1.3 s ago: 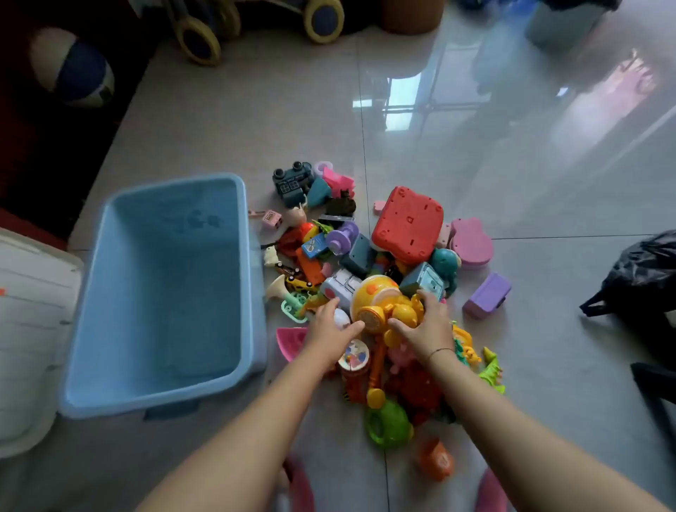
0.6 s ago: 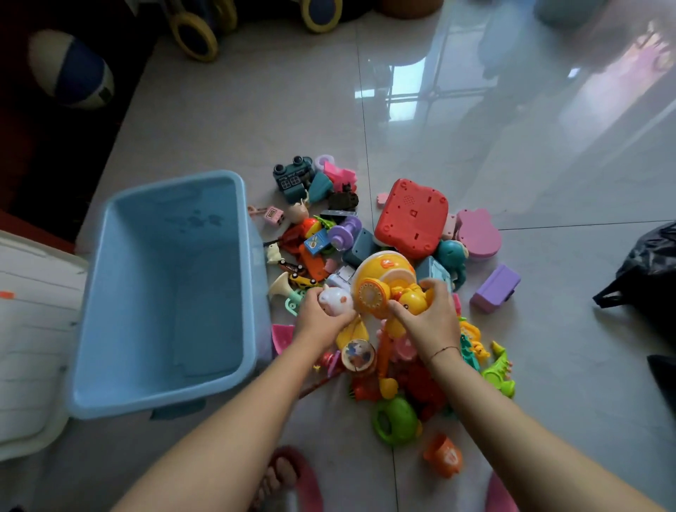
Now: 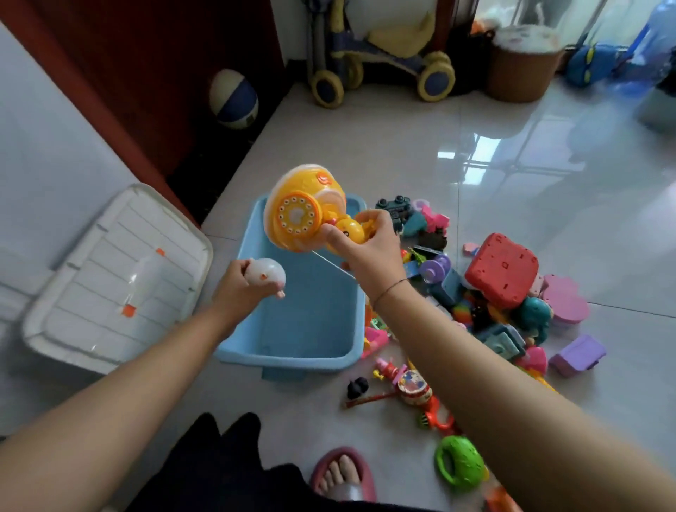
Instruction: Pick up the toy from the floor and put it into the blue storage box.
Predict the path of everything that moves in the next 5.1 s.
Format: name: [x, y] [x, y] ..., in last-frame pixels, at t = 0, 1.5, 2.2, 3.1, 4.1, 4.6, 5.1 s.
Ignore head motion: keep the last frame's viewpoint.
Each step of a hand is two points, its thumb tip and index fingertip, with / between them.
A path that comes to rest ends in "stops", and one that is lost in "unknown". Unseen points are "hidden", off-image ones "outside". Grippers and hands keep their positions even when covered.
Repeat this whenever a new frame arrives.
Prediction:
yellow duck telephone toy: [312, 209] [324, 291] stops
round white animal toy: [265, 276] [288, 316] stops
grey and white toy appliance: [433, 314] [433, 314] hidden [431, 316] [274, 298] [282, 342] [282, 342]
teal toy appliance with pale front: [503, 341] [503, 341] [503, 341] [486, 349] [326, 301] [326, 325] [325, 347]
left hand: [287, 291]/[264, 270] [312, 304]/[296, 290] [303, 302]/[285, 279] [447, 332]/[424, 291] [288, 326]/[261, 277] [367, 338]/[356, 288] [422, 407]/[418, 359]
right hand: [321, 226]/[352, 219] [362, 297]/[359, 298] [373, 279]/[360, 284] [482, 359]/[508, 321] [319, 319]/[344, 265] [418, 324]/[438, 298] [442, 362]/[466, 335]

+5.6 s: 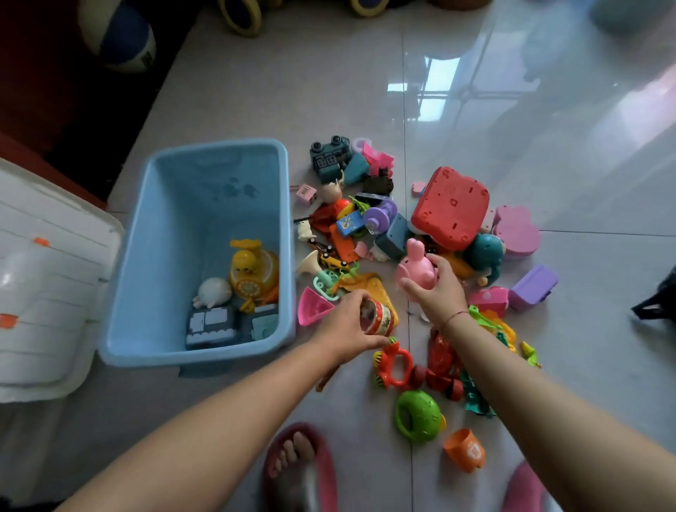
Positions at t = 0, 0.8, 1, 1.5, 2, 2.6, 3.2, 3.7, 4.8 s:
pink pig toy: [417, 267] [252, 260] [260, 289] [260, 289] [260, 289] [260, 289] [260, 289] [260, 289] hidden
rattle drum with stick handle: [375, 317] [198, 243] [207, 255] [226, 281] [226, 281] [226, 281] [226, 281] [226, 281] hidden
small pig figure on pink base: [331, 341] [331, 341] [331, 341] [346, 341] [358, 342] [199, 240] [189, 289] [183, 323] [183, 323]
orange ring rattle with striped balls: [393, 364] [393, 364] [393, 364] [387, 357] [393, 335] [280, 237] [251, 317] hidden hidden
red toy vehicle: [443, 364] [443, 364] [443, 364] [443, 364] [443, 364] hidden hidden [451, 358] [282, 230]
green and white robot toy: [475, 389] [475, 389] [475, 389] [475, 389] [475, 389] hidden hidden [487, 368] [349, 207]
left hand: [392, 341]/[371, 297] [200, 257]/[153, 222] [252, 261]/[214, 215] [371, 357]/[357, 309] [363, 354]/[356, 329] [214, 252]/[183, 245] [238, 263]/[215, 235] [458, 354]/[442, 304] [285, 228]/[272, 190]
right hand: [400, 278]/[423, 254] [241, 260]/[274, 223] [316, 265]/[341, 237] [375, 375]/[400, 327] [373, 346]/[409, 304] [240, 266]/[294, 193] [297, 277]/[339, 225] [472, 370]/[518, 339] [328, 226]/[365, 197]

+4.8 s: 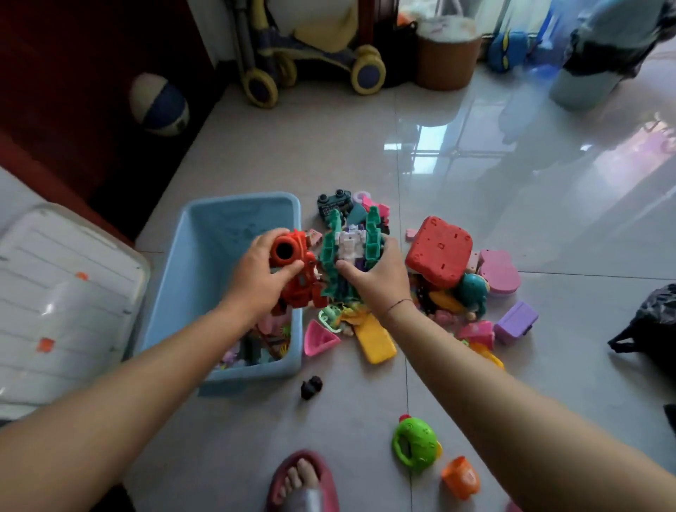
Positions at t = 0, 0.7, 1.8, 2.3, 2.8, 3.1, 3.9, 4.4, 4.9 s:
red toy vehicle: [296, 266] [223, 335] stops
green and white robot toy: [352, 248] [267, 323] stops
round green rattle with handle: [416, 443] [416, 443] [424, 438] [270, 263] [238, 306] stops
orange cup: [461, 477] [461, 477] [459, 433] [325, 282] [265, 320] [272, 342] stops
pink wedge-shaped toy: [319, 339] [319, 339] [319, 339] [319, 339] [319, 339] [319, 339] [306, 342] [322, 330] [279, 270]
flat yellow rectangular toy: [374, 338] [374, 338] [374, 338] [374, 338] [374, 338] [372, 338] [369, 338] [384, 327] [322, 283]
left hand: [302, 263]/[292, 234] [245, 287]/[225, 262] [430, 446]/[419, 412] [278, 260]/[260, 245] [221, 279]/[191, 268] [299, 289]/[279, 268] [340, 345]/[336, 326] [360, 325]/[359, 311] [280, 259]/[282, 263]
right hand: [335, 262]/[364, 240] [314, 293]/[338, 267] [442, 435]/[466, 413] [309, 299]/[326, 266] [258, 317]/[289, 265] [334, 328]/[362, 289] [361, 351]/[387, 316] [378, 340]/[404, 306] [306, 307]/[341, 265]

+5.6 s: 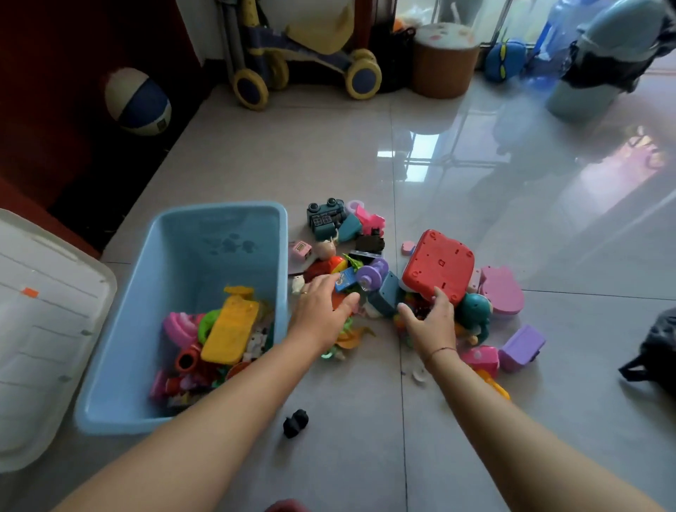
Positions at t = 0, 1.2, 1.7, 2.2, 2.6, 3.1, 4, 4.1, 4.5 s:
purple spool-shaped toy: [372, 274] [345, 249] [194, 285] [210, 293] [210, 293] hidden hidden hidden hidden
large red and white square toy: [438, 266] [411, 259] [268, 280] [253, 262] stops
small blue picture box: [346, 279] [346, 279] [346, 279] [346, 279] [346, 279] [349, 278] [222, 285] [192, 297] [195, 315]
rainbow caterpillar toy: [408, 322] [408, 322] [408, 322] [408, 322] [408, 322] [405, 314] [296, 280] [268, 284] [229, 340]
left hand: [354, 290]/[338, 270] [366, 254]/[344, 235] [187, 306]/[164, 302] [252, 295]/[220, 271] [370, 278]/[349, 252] [355, 287]/[338, 268] [226, 298]/[201, 272] [196, 310]/[167, 287] [237, 281]/[214, 263]
right hand: [398, 302]/[429, 284] [426, 269]/[423, 279] [273, 293]/[287, 301] [324, 304]/[332, 303] [393, 304]/[409, 302] [393, 325]/[415, 314] [291, 305]/[306, 280] [256, 312]/[274, 286] [318, 306]/[331, 296]

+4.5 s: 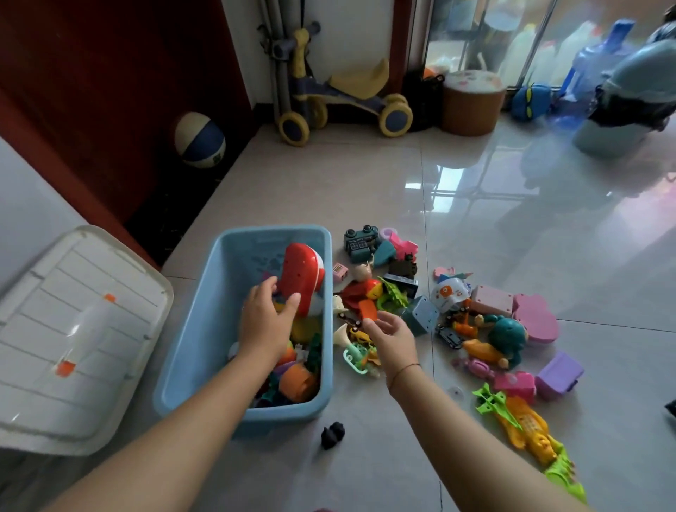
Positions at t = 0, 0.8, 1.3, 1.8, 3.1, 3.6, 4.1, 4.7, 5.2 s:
small blue picture box: [253, 322] [253, 355] stops
orange toy dinosaur: hidden [392, 351] [391, 325] [242, 277] hidden hidden hidden hidden hidden
dark teal toy cube: [420, 316] [417, 314] [427, 312] [311, 267] [257, 290] stops
mint and cream toy trumpet: [352, 349] [352, 349] [352, 349] [352, 349] [358, 358] [377, 359] [305, 287] [281, 297] [264, 303]
small pink and white figurine: [403, 323] [403, 323] [403, 323] hidden [392, 340] [416, 346] [358, 304] [244, 311] [244, 311]
left hand: [295, 292]/[275, 276] [391, 360]/[380, 331] [402, 332]/[377, 325] [256, 283]/[247, 288] [379, 351]/[343, 324] [384, 360]/[358, 318] [316, 303]/[261, 257] [297, 293]/[260, 263] [395, 321]/[365, 299]
right hand: [363, 319]/[373, 311] [404, 306]/[437, 302] [428, 305]/[441, 305] [301, 260]/[318, 257] [380, 342]/[390, 318] [413, 330]/[408, 330] [355, 296]/[349, 291] [356, 292]/[352, 281] [404, 320]/[412, 315]

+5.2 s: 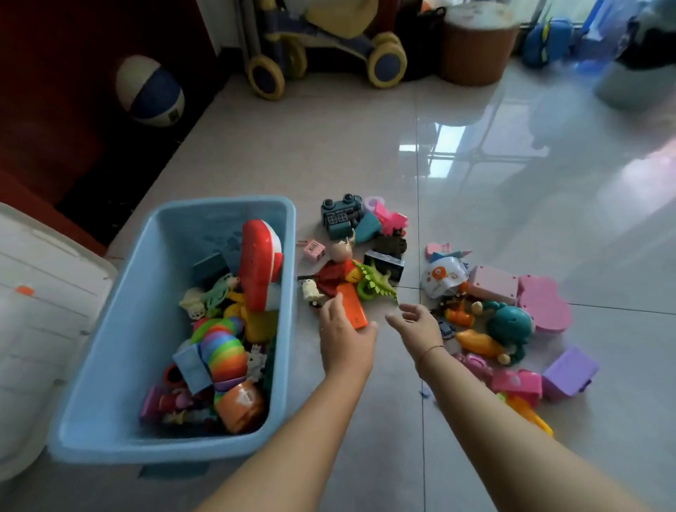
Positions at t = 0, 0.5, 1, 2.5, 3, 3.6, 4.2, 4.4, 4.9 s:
small yellow and black toy car: [349, 341] [349, 342] [352, 354] [212, 370] stops
orange rectangular toy: [352, 305] [349, 304] [380, 320] [245, 334] stops
small black toy: hidden hidden hidden [299, 456] [244, 334] hidden hidden hidden hidden
blue storage box: [185, 329] [185, 329] [185, 329] [185, 329] [205, 316] [262, 347] [216, 350] stops
lime green frame toy: [491, 403] [491, 403] [491, 403] [491, 403] [491, 403] [491, 403] [491, 403] [502, 424] [476, 426]
yellow animal-shaped toy phone: [527, 413] [527, 413] [527, 413] [527, 413] [527, 413] [527, 413] [527, 413] [527, 413] [509, 440]
lime green toy saxophone: hidden hidden hidden [571, 509] [571, 509] [571, 509] [558, 511] [554, 511] outside
left hand: [373, 318]/[338, 290] [356, 344]/[331, 322] [356, 352]/[343, 343] [226, 374]/[210, 371] [105, 386]/[64, 387] [161, 382]/[135, 372] [488, 433]/[460, 380] [513, 445]/[508, 386] [489, 431]/[483, 402]
right hand: [386, 313]/[397, 306] [344, 304]/[362, 301] [380, 321]/[387, 325] [295, 463]/[295, 443] [232, 338]/[258, 315] [357, 397]/[366, 382] [519, 465]/[575, 442] [526, 464]/[569, 439] [524, 474]/[538, 451]

